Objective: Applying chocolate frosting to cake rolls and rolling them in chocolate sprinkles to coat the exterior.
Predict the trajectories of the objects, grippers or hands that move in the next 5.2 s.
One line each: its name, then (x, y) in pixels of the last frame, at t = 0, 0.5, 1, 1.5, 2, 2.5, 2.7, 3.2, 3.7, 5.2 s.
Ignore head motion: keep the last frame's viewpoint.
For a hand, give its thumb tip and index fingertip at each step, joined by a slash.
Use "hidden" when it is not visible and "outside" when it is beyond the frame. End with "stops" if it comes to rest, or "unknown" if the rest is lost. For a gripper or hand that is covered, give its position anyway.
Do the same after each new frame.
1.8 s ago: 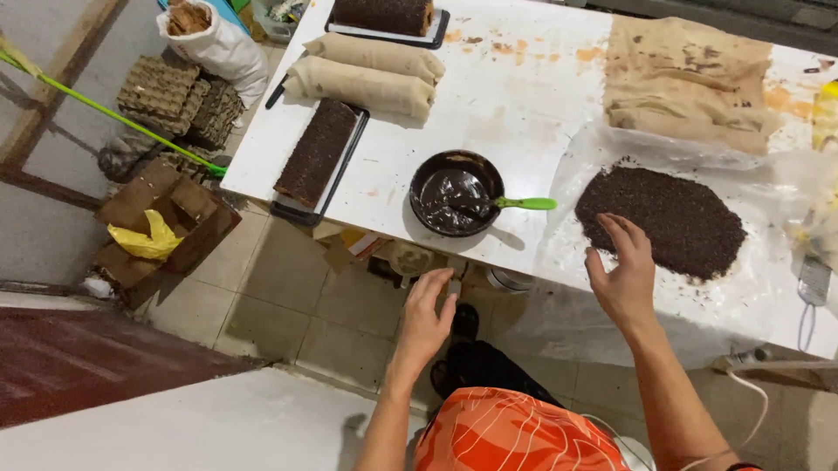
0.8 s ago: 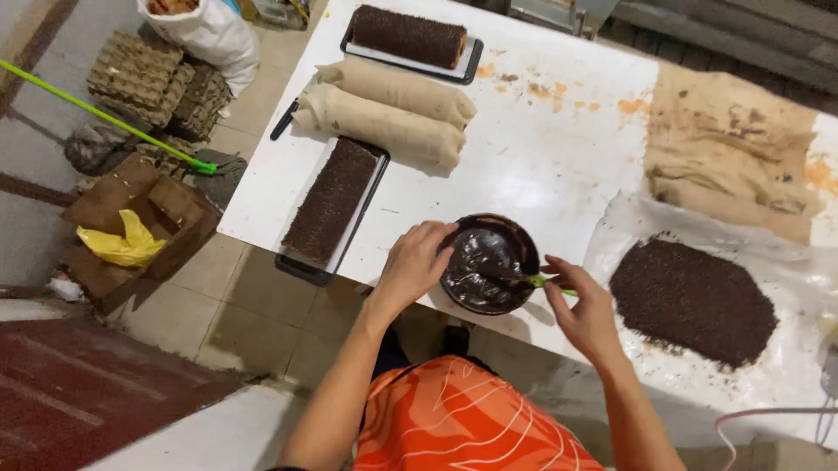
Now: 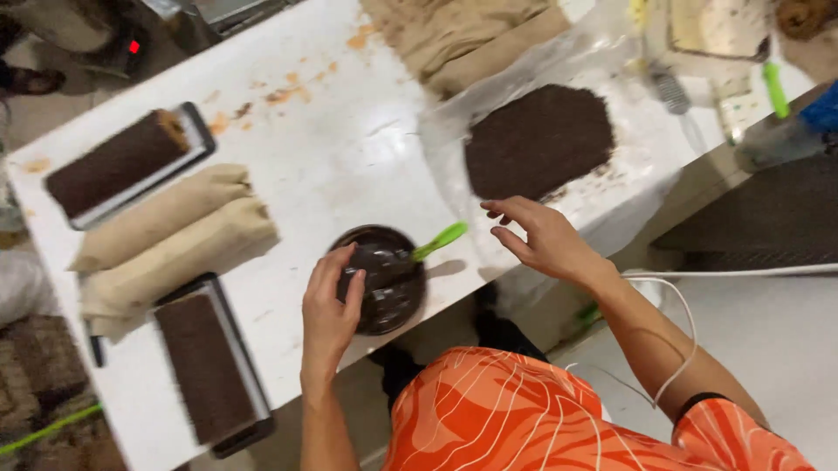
beige wrapping cloth: (491, 46) (491, 46) (491, 46) (478, 49) (474, 35) (488, 8) (483, 10) (488, 11) outside (493, 38)
left hand: (357, 271)/(355, 245) (484, 213)/(478, 189) (468, 102)/(456, 75) (436, 76)/(423, 66) (419, 32)/(419, 40) (462, 14)/(448, 10) (443, 8)/(427, 7) (450, 11)/outside (448, 20)/(445, 3) (486, 21)/(457, 10)
right hand: (495, 229)/(486, 209) (626, 154)/(622, 126) (624, 25)/(611, 0) (530, 30)/(517, 10) outside outside outside outside outside (541, 30)/(534, 9)

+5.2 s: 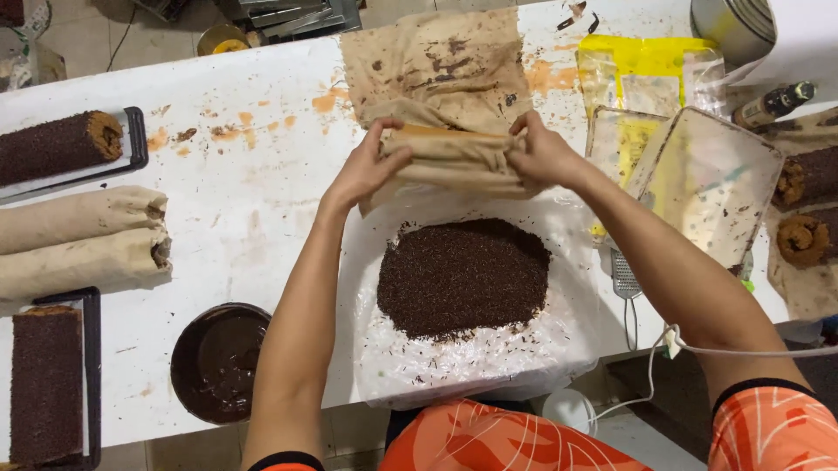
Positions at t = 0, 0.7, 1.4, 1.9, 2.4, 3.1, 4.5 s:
golden sponge cake roll: (445, 135) (459, 154) (459, 154) (460, 160) (463, 165) (456, 182) (482, 246)
beige wrapping cloth: (448, 160) (451, 191) (457, 196) (468, 160) stops
left hand: (427, 152)/(410, 123) (421, 189)/(409, 186) (446, 198)/(428, 211) (459, 127)/(443, 123) (454, 157)/(439, 145) (432, 213)/(431, 165) (464, 275)/(438, 244)
right hand: (504, 167)/(507, 141) (490, 207)/(500, 192) (494, 217)/(496, 215) (477, 134)/(480, 136) (477, 158)/(484, 150) (470, 217)/(474, 172) (523, 261)/(514, 237)

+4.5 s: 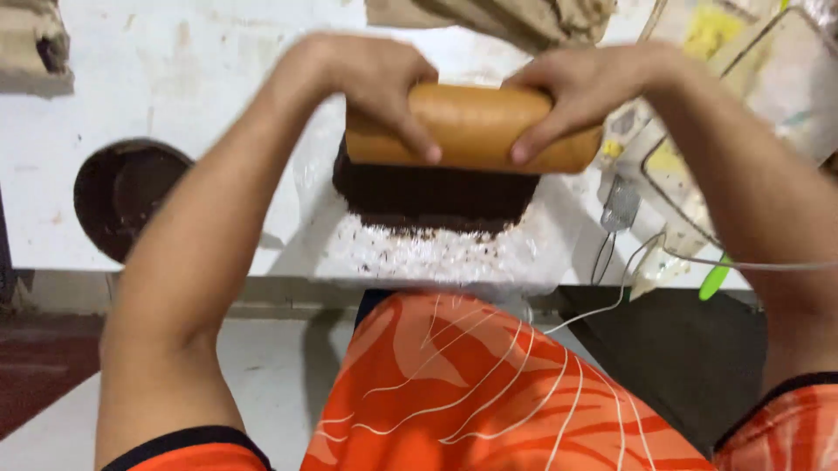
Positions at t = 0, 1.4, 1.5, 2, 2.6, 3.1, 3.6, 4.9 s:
dark bowl of chocolate frosting: (128, 196) (128, 196) (128, 196) (128, 196) (128, 196) (128, 196) (155, 196) (311, 175)
green-handled spatula: (215, 222) (215, 222) (215, 222) (215, 222) (215, 222) (215, 222) (202, 210) (445, 296)
golden sponge cake roll: (471, 128) (437, 247) (436, 248) (434, 256) (434, 244) (439, 237) stops
left hand: (436, 160)/(414, 113) (381, 272)/(401, 213) (380, 271)/(401, 213) (412, 276)/(418, 224) (415, 271)/(433, 222) (369, 355)/(373, 332) (131, 235)/(137, 231) (258, 213)/(250, 207)
right hand: (517, 158)/(516, 125) (475, 283)/(476, 227) (474, 282)/(474, 228) (448, 295)/(465, 237) (463, 279)/(467, 231) (451, 260)/(450, 236) (254, 216)/(214, 191) (458, 321)/(459, 305)

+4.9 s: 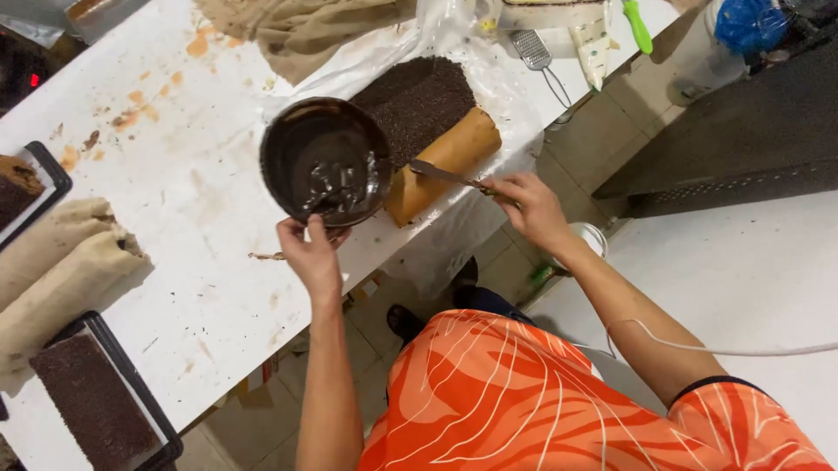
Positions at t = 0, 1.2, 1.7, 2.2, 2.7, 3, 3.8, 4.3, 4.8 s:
dark bowl of chocolate frosting: (325, 162) (289, 218) (291, 222) (290, 210) (263, 186) (261, 169) (260, 154) (251, 163) (306, 153)
green-handled spatula: (469, 182) (507, 133) (475, 191) (438, 224) (429, 198) (481, 170) (495, 126) (409, 169) (332, 194)
left hand: (313, 219)/(307, 221) (275, 275)/(273, 289) (275, 279)/(268, 282) (280, 267)/(276, 272) (257, 245)/(250, 249) (244, 226)/(235, 227) (244, 212)/(235, 213) (232, 217)/(224, 217) (266, 207)/(258, 203)
right hand: (496, 197)/(484, 182) (530, 149)/(519, 142) (492, 218)/(484, 202) (454, 241)/(444, 229) (455, 217)/(443, 209) (509, 197)/(495, 185) (532, 156)/(518, 140) (429, 183)/(423, 172) (358, 202)/(359, 193)

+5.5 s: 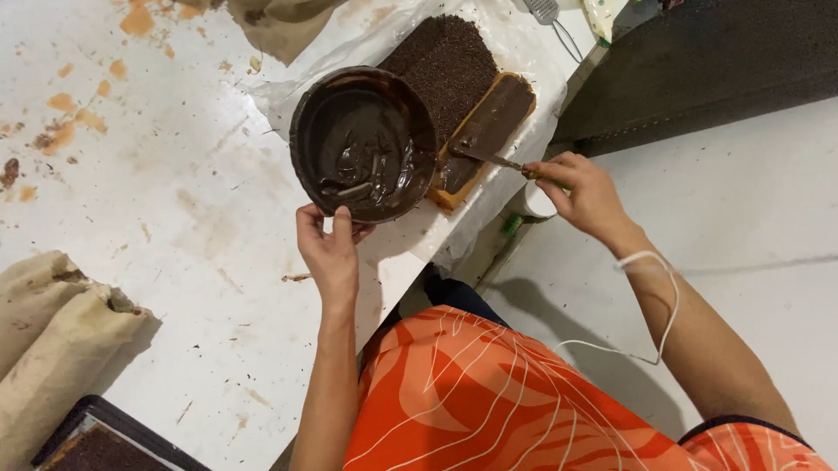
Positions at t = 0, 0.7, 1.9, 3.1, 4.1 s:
dark bowl of chocolate frosting: (363, 144) (318, 157) (290, 165) (293, 172) (340, 175)
green-handled spatula: (508, 164) (497, 96) (551, 58) (526, 111) (489, 187)
left hand: (339, 209)/(332, 210) (303, 225)/(299, 232) (276, 233)/(272, 238) (280, 241)/(274, 247) (312, 236)/(305, 237)
right hand: (536, 180)/(527, 168) (520, 79)/(513, 87) (591, 56)/(577, 50) (563, 115)/(545, 103) (533, 198)/(514, 192)

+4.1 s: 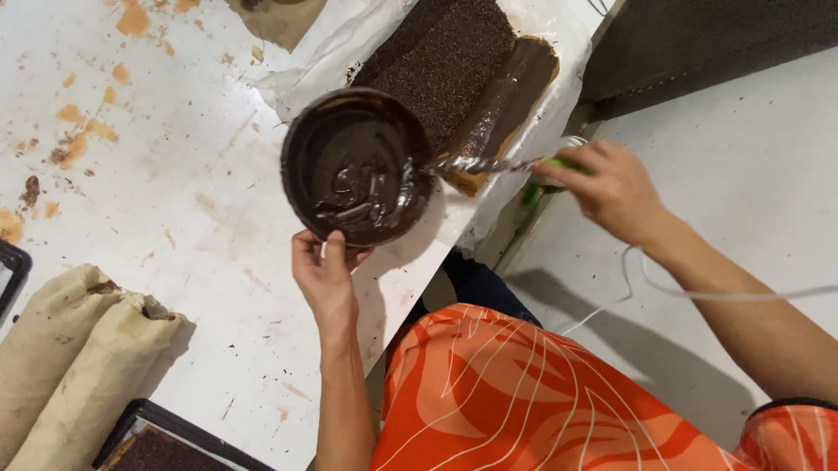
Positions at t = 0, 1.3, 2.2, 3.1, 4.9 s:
dark bowl of chocolate frosting: (357, 167) (320, 178) (347, 168) (356, 172) (348, 246)
green-handled spatula: (513, 165) (508, 145) (519, 172) (543, 150) (522, 255)
left hand: (335, 233)/(328, 235) (314, 249)/(306, 251) (330, 236)/(321, 237) (341, 240)/(339, 248) (369, 302)/(366, 304)
right hand: (563, 173)/(541, 168) (542, 156)/(523, 153) (547, 193)/(534, 181) (563, 177)/(551, 155) (578, 246)/(538, 248)

